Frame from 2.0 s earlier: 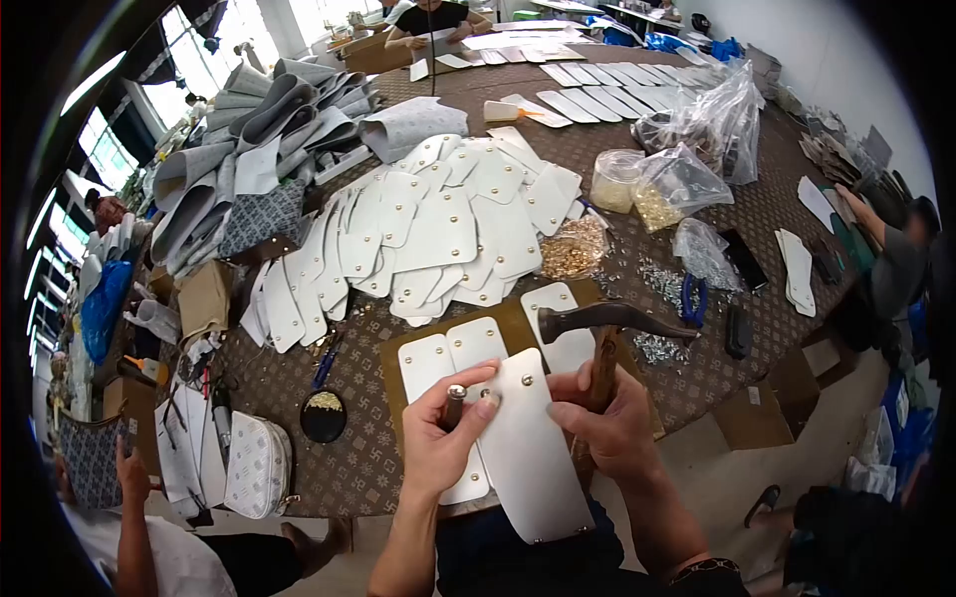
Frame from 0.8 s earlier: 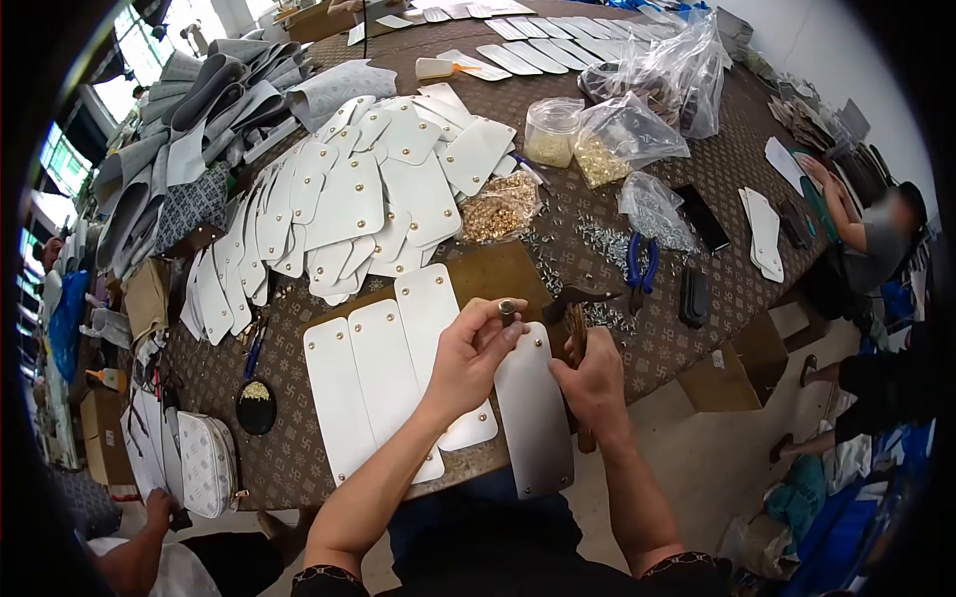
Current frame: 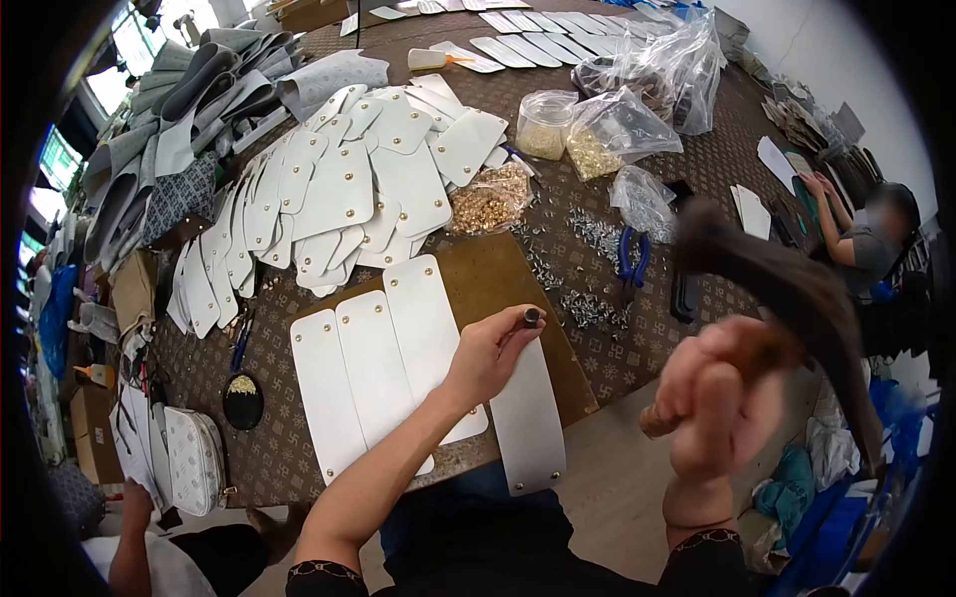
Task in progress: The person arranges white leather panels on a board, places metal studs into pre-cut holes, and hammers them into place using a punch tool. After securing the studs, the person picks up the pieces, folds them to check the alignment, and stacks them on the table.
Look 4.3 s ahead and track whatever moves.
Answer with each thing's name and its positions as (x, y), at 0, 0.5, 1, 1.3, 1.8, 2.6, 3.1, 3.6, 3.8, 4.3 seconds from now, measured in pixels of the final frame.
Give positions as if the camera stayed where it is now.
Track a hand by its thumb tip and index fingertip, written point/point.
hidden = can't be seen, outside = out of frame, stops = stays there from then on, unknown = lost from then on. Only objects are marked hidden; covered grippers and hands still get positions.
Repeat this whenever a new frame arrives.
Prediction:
claw hammer with wooden handle: (747, 358) (607, 353) (568, 386) (569, 381) (487, 337) (477, 341) (451, 374) (443, 384) (454, 387) (431, 354)
metal punch tool: (530, 318) (528, 322) (515, 312) (465, 300) (291, 430) (306, 426) (310, 432) (322, 433) (307, 434) hidden
white studded leather panel: (327, 397) (327, 397) (327, 397) (327, 397) (333, 401) (339, 400) (346, 400) (367, 395) (359, 399) (320, 424)
white studded leather panel: (378, 378) (378, 378) (378, 378) (378, 378) (378, 378) (378, 378) (384, 393) (388, 393) (388, 394) hidden
white studded leather panel: (429, 343) (429, 343) (429, 343) (429, 343) hidden hidden (399, 387) (401, 386) (401, 388) hidden
white studded leather panel: (526, 409) (516, 411) (507, 427) (513, 416) (429, 353) (426, 353) (398, 376) (399, 379) (403, 381) hidden
left hand: (533, 331)/(539, 315) (532, 330)/(533, 318) (521, 324)/(516, 314) (480, 308)/(478, 295) (325, 431)/(289, 415) (345, 433)/(299, 418) (343, 433)/(311, 425) (350, 428)/(354, 414) (330, 426)/(335, 413) (309, 447)/(310, 428)
right hand: (710, 367)/(696, 347) (586, 346)/(588, 357) (528, 393)/(549, 376) (532, 385)/(550, 370) (461, 326)/(469, 316) (443, 341)/(456, 329) (425, 377)/(436, 365) (416, 392)/(431, 376) (421, 393)/(439, 376) (420, 367)/(438, 356)

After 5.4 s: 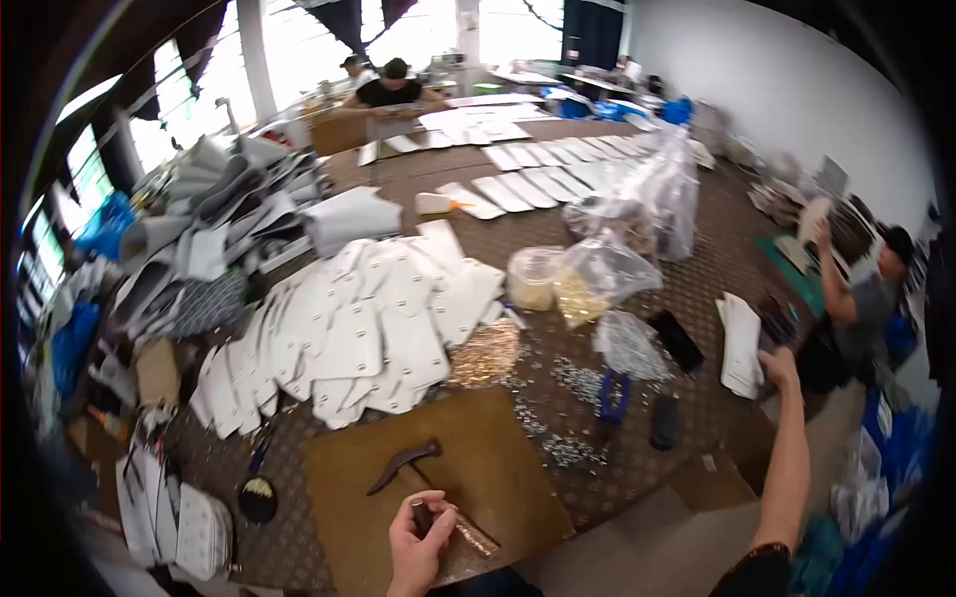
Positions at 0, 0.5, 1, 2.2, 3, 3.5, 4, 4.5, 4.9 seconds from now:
claw hammer with wooden handle: (433, 500) (433, 500) (426, 492) (591, 389) stops
metal punch tool: (423, 518) (315, 518) (226, 466) (229, 396) (208, 413) (193, 426) (307, 564) (320, 558) (320, 553)
white studded leather panel: hidden (212, 395) (212, 395) (242, 385) (213, 384) (217, 411) (325, 527) (340, 520) (343, 518)
white studded leather panel: hidden hidden hidden hidden hidden (303, 417) (390, 526) (388, 498) (388, 498)
white studded leather panel: hidden hidden hidden hidden (267, 351) (284, 369) (428, 495) (429, 487) (460, 484)
left hand: (440, 512)/(430, 494) (334, 509)/(325, 498) (236, 458)/(236, 454) (247, 389)/(225, 395) (227, 404)/(206, 402) (204, 416)/(211, 420) (327, 560)/(326, 550) (339, 557)/(326, 542) (342, 557)/(315, 534)
right hand: (762, 354)/(768, 361) (466, 387)/(467, 362) (416, 503)/(425, 475) (338, 349)/(339, 329) (259, 388)/(273, 375) (286, 398)/(294, 374) (412, 543)/(420, 533) (439, 508)/(433, 503) (479, 511)/(474, 497)

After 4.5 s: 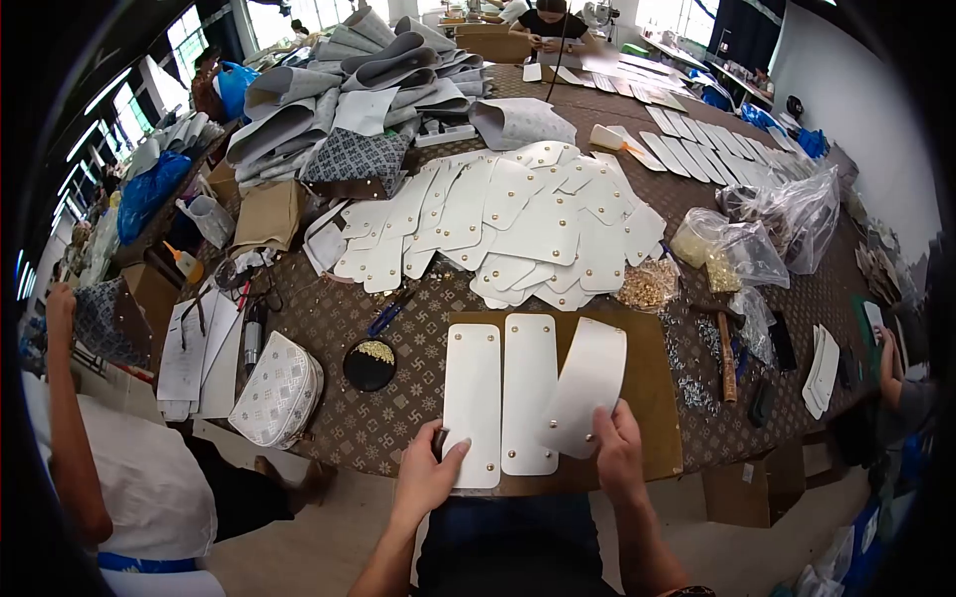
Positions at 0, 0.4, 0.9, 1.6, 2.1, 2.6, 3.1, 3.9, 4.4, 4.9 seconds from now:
claw hammer with wooden handle: (726, 348) (726, 348) (726, 348) (726, 348) (726, 348) (726, 348) (726, 348) (726, 345) (716, 351) (521, 380)
metal punch tool: (439, 442) (446, 436) (451, 443) (451, 448) (450, 447) (455, 443) (456, 443) (430, 421) (434, 359) (439, 362)
white studded leather panel: (584, 388) (605, 395) (585, 394) stops
white studded leather panel: (538, 228) (538, 228) (538, 228) (528, 232) (582, 288) (634, 396) stops
left hand: (467, 444)/(449, 425) (473, 444)/(447, 413) (488, 458)/(454, 416) (487, 457)/(463, 420) (482, 455)/(464, 418) (484, 452)/(468, 418) (484, 452)/(469, 418) (445, 418)/(441, 401) (434, 361)/(432, 342) (450, 370)/(447, 355)
right hand: (601, 409)/(591, 403) (625, 423)/(621, 409) (597, 432)/(621, 398) (523, 236)/(538, 198) (621, 296)/(626, 296) (653, 425)/(656, 418) (655, 424)/(666, 418) (720, 355)/(736, 347) (698, 353)/(696, 353) (503, 389)/(500, 387)

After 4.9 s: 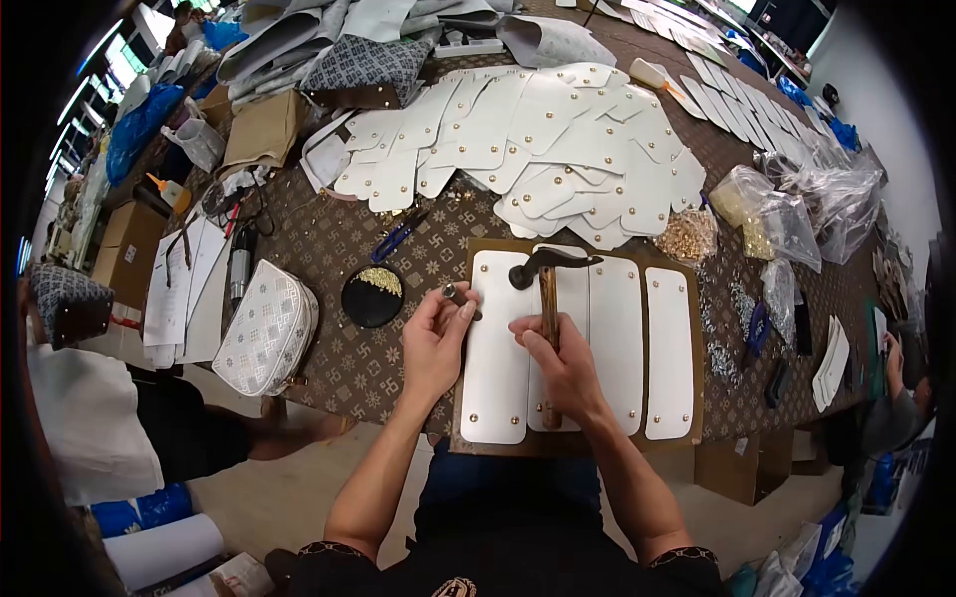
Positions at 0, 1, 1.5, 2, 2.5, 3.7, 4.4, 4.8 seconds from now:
claw hammer with wooden handle: (550, 325) (553, 319) (599, 218) (580, 317) (775, 287) (602, 279) (718, 295) (664, 303)
metal punch tool: (457, 298) (483, 250) (485, 248) (506, 241) (526, 251) (551, 245) (587, 244) (589, 246)
left hand: (470, 308)/(467, 290) (489, 262)/(490, 246) (487, 263)/(490, 249) (513, 256)/(515, 240) (525, 267)/(529, 255) (553, 248)/(554, 239) (590, 260)/(592, 249) (590, 262)/(590, 250)
right hand: (530, 335)/(526, 332) (533, 328)/(528, 325) (544, 252)/(562, 248) (563, 315)/(552, 322) (699, 295)/(681, 287) (591, 297)/(595, 302) (704, 308)/(689, 319) (638, 322)/(638, 336)

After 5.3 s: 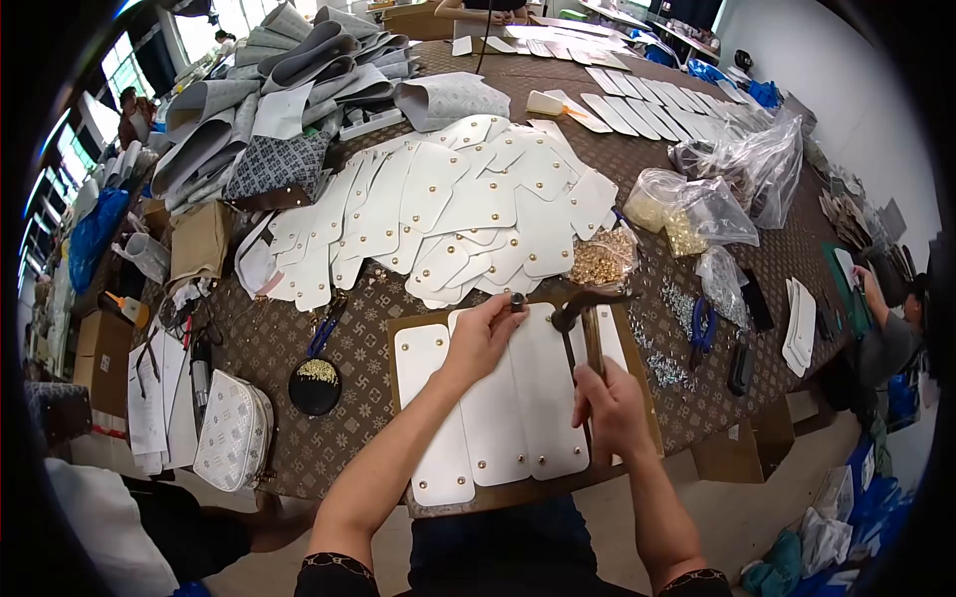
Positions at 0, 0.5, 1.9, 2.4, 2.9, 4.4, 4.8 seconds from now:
claw hammer with wooden handle: (595, 355) (577, 343) (636, 371) (625, 321) (648, 369) (548, 437) (511, 492)
metal punch tool: (517, 303) (520, 305) (577, 295) (576, 299) (616, 293) (399, 478) (415, 487)
left hand: (520, 312)/(523, 303) (518, 318)/(519, 302) (582, 310)/(584, 298) (580, 311)/(582, 300) (619, 302)/(618, 290) (406, 482)/(402, 464) (420, 492)/(421, 478)
right hand: (580, 369)/(576, 383) (566, 349)/(573, 361) (624, 370)/(611, 386) (623, 333)/(629, 346) (639, 365)/(621, 381) (530, 458)/(516, 463) (509, 515)/(516, 523)

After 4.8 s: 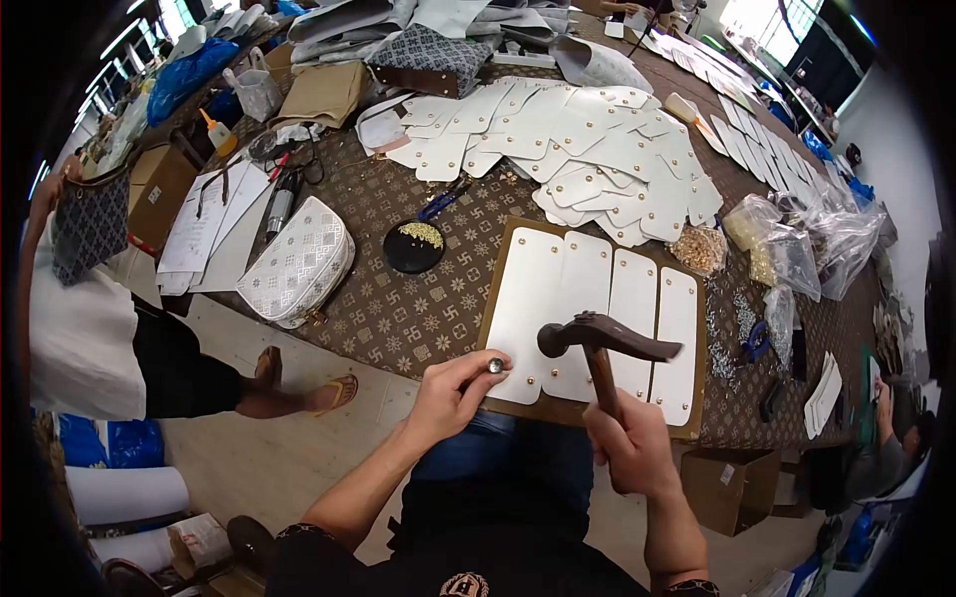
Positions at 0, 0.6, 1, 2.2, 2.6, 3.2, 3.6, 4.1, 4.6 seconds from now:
claw hammer with wooden handle: (605, 388) (590, 371) (605, 380) (806, 466) (664, 408) (848, 500) (710, 427) (805, 461) (729, 440)
metal punch tool: (494, 367) (502, 359) (529, 362) (566, 362) (569, 361) (610, 369) (615, 366) (628, 375) (643, 375)
left hand: (498, 373)/(505, 359) (511, 371)/(516, 353) (533, 375)/(541, 358) (569, 375)/(577, 360) (570, 373)/(581, 357) (608, 380)/(620, 368) (620, 379)/(629, 366) (623, 384)/(636, 375) (641, 388)/(654, 375)
right hand: (596, 411)/(594, 425) (573, 391)/(568, 402) (588, 396)/(583, 412) (754, 464)/(722, 478) (646, 424)/(638, 443) (823, 512)/(797, 498) (689, 442)/(676, 457) (782, 482)/(757, 482) (718, 449)/(700, 464)

